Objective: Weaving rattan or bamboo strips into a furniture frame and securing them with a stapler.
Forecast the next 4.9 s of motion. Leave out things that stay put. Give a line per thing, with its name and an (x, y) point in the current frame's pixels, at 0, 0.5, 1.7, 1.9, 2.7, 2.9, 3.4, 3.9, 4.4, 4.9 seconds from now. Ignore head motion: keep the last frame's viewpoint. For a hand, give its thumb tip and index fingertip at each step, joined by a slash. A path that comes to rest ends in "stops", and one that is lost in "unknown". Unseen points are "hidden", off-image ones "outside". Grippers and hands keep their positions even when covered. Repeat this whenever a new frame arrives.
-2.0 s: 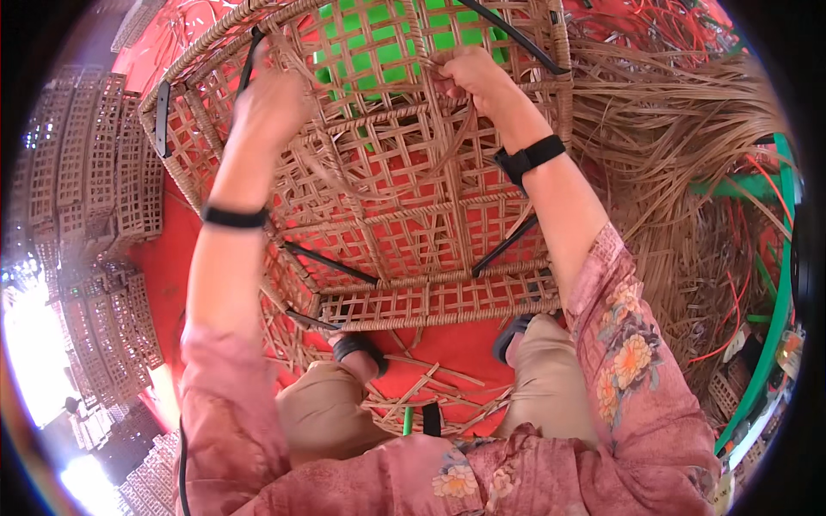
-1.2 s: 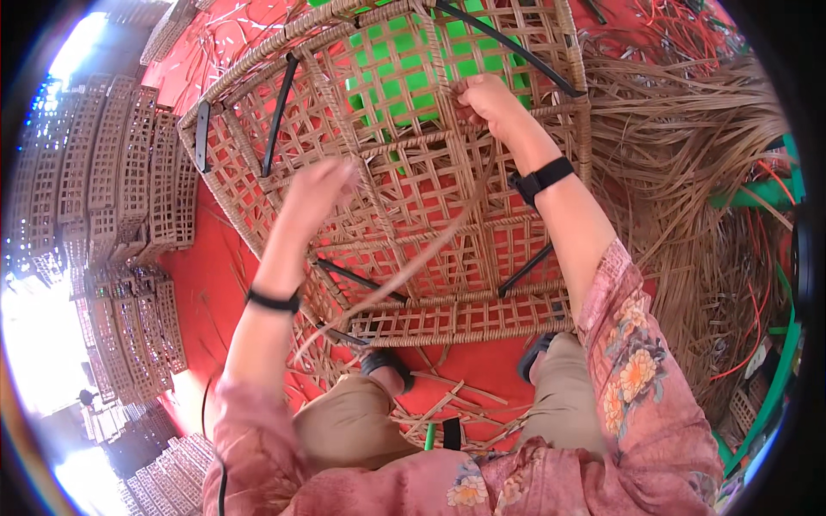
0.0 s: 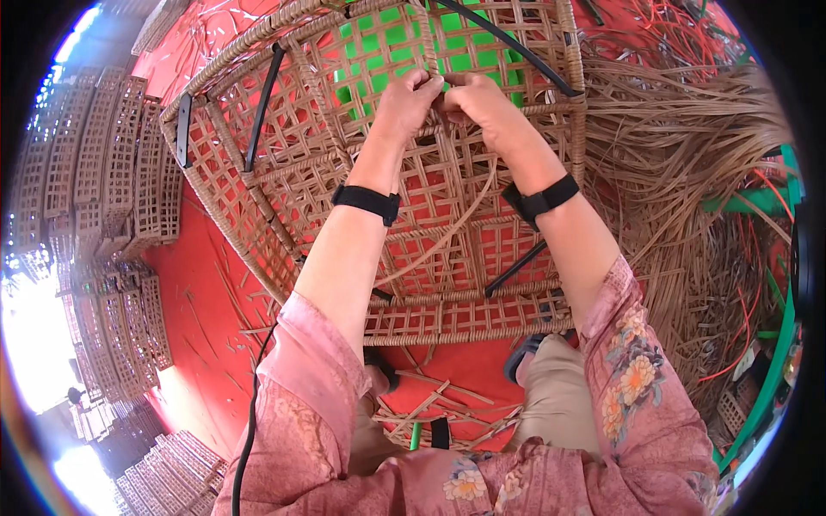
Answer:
long tan rattan strip: (458, 226) (459, 251) (493, 244) (488, 245) (507, 255) (514, 229) (458, 453) (368, 457) (225, 276) (424, 218)
left hand: (442, 80)/(437, 89) (438, 110)/(430, 113) (445, 89)/(442, 94) (446, 91)/(442, 97) (431, 106)/(429, 102) (413, 140)/(400, 137) outside outside (209, 468)/(208, 465) (432, 98)/(421, 100)
right hand: (443, 99)/(438, 99) (441, 74)/(436, 89) (459, 94)/(445, 81) (464, 86)/(455, 77) (454, 99)/(446, 78) (451, 94)/(444, 82) (444, 112)/(454, 83) (447, 106)/(449, 92) (454, 103)/(451, 93) (468, 101)/(450, 94)

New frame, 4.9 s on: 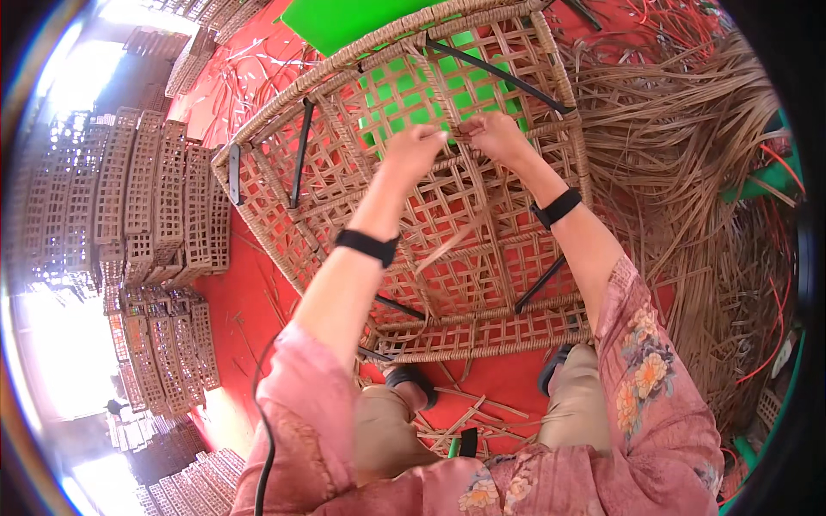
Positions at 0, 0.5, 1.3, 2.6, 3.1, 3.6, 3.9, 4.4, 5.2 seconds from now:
long tan rattan strip: (449, 243) (462, 225) (463, 238) (464, 375) (484, 391) (547, 334) (499, 307) (469, 298) (464, 328)
left hand: (443, 135)/(436, 137) (462, 129)/(460, 141) (455, 132)/(456, 131) (407, 484)/(406, 470) outside (460, 146)/(451, 141) (467, 146)/(462, 144) stops
right hand: (478, 132)/(462, 127) (473, 128)/(474, 132) (459, 140)/(453, 94) (470, 132)/(468, 129) (478, 165)/(483, 175) (489, 162)/(483, 162) (499, 150)/(501, 153) (495, 121)/(500, 118) (482, 149)/(477, 133)

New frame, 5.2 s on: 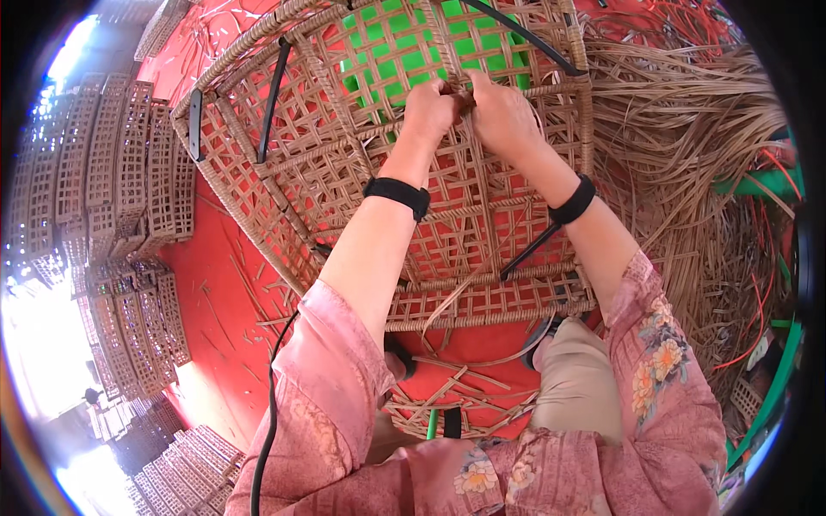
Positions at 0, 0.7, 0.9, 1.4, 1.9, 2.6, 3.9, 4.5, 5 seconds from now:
long tan rattan strip: (452, 297) (470, 280) (473, 282) (472, 286) (492, 262) (385, 325) (486, 293) (487, 258) (484, 273)
left hand: (466, 96)/(457, 101) (444, 108)/(448, 103) (450, 110)/(454, 100) (446, 111)/(442, 106) (445, 164)/(429, 148) (238, 411)/(225, 405) (463, 123)/(467, 128) (454, 129)/(463, 124) (460, 130)/(468, 127)
right hand: (481, 101)/(476, 84) (478, 101)/(453, 70) (478, 101)/(453, 72) (470, 100)/(451, 78) (470, 95)/(473, 77) (474, 142)/(465, 141) (480, 144)/(480, 155) (482, 137)/(483, 151) (485, 144)/(482, 156)

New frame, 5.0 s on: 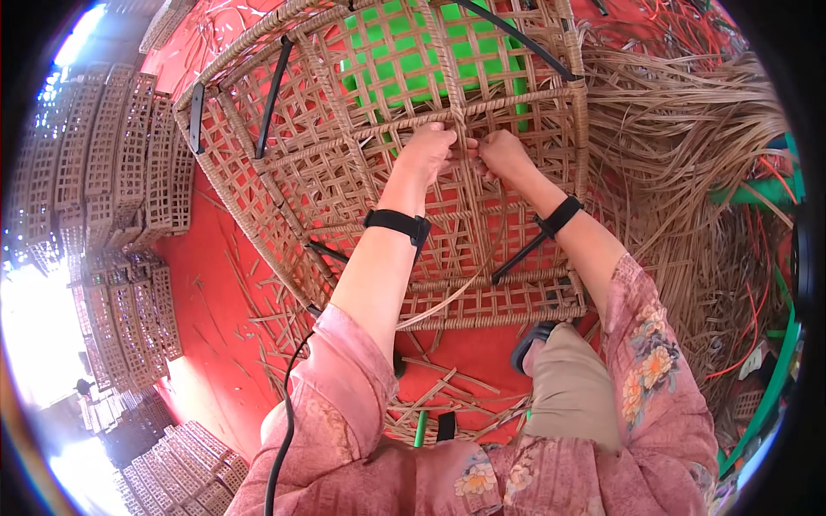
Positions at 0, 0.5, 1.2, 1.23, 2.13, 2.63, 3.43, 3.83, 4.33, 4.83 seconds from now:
long tan rattan strip: (475, 275) (481, 267) (542, 228) (548, 253) (490, 315) (507, 275) (494, 282) (518, 207) (529, 282) (524, 266)
left hand: (456, 132)/(464, 129) (446, 128)/(441, 146) (534, 323)/(531, 276) (539, 369)/(534, 328) (459, 125)/(453, 130) (463, 127)/(465, 127) (459, 126)/(441, 132) (532, 260)/(517, 256) (496, 174)/(485, 172) (461, 130)/(463, 136)
right hand: (480, 147)/(477, 159) (478, 144)/(480, 143) (445, 127)/(453, 138) (450, 127)/(455, 138) (485, 121)/(492, 128) (480, 129)/(485, 141) (479, 130)/(491, 139) (447, 144)/(476, 147) (471, 134)/(468, 134) (482, 128)/(489, 130)

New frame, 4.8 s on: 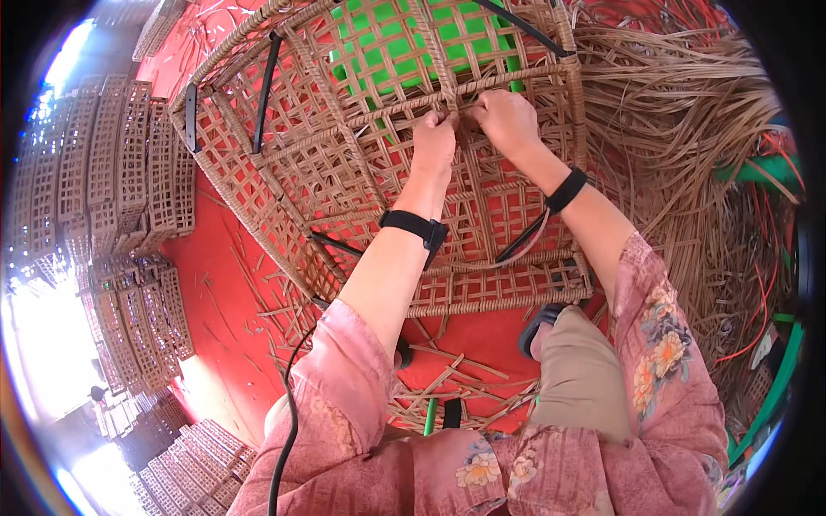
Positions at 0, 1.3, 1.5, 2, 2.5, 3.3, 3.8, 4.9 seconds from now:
long tan rattan strip: (527, 248) (430, 210) (537, 196) (504, 300) (515, 283) (530, 259) (531, 246) (551, 293)
left hand: (456, 112)/(458, 118) (464, 143)/(450, 142) (543, 279)/(534, 271) (457, 128)/(447, 129) (462, 123)/(462, 128) (451, 138)/(450, 135) (522, 328)/(518, 319) (460, 128)/(462, 135)
right hand: (477, 110)/(484, 112) (452, 103)/(456, 114) (449, 128)/(464, 112) (465, 121)/(456, 109) (478, 122)/(473, 117) (469, 126)/(466, 102) (458, 135)/(468, 112) (475, 134)/(473, 117)

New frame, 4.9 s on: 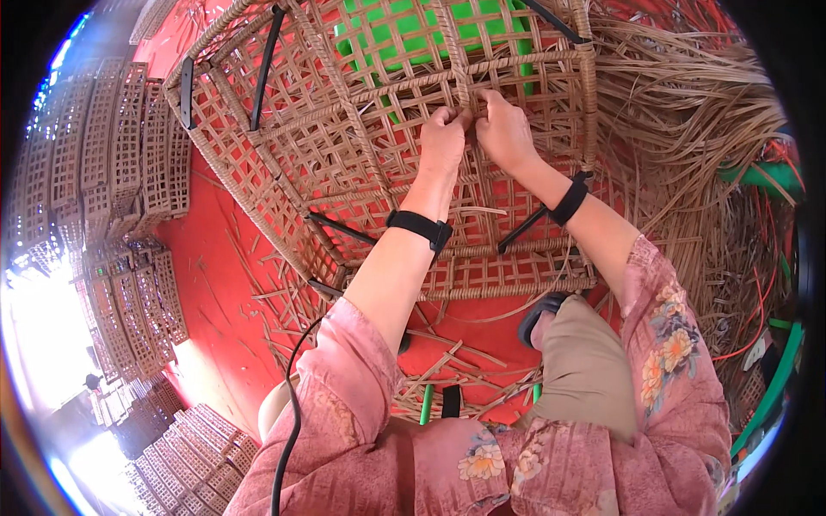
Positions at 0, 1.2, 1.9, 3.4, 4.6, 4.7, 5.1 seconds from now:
long tan rattan strip: (555, 281) (517, 306) (531, 253) (463, 315) (518, 305) (518, 303) (505, 294)
left hand: (468, 109)/(470, 116) (468, 131)/(459, 129) (475, 126)/(476, 127) (529, 212)/(524, 201) (472, 135)/(473, 138) (469, 136)/(470, 140) (463, 152)/(464, 145)
right hand: (483, 115)/(481, 98) (486, 124)/(481, 93) (485, 124)/(481, 106) (479, 134)/(473, 124) (488, 138)/(488, 115) (486, 140)/(488, 110) (481, 148)/(482, 118)

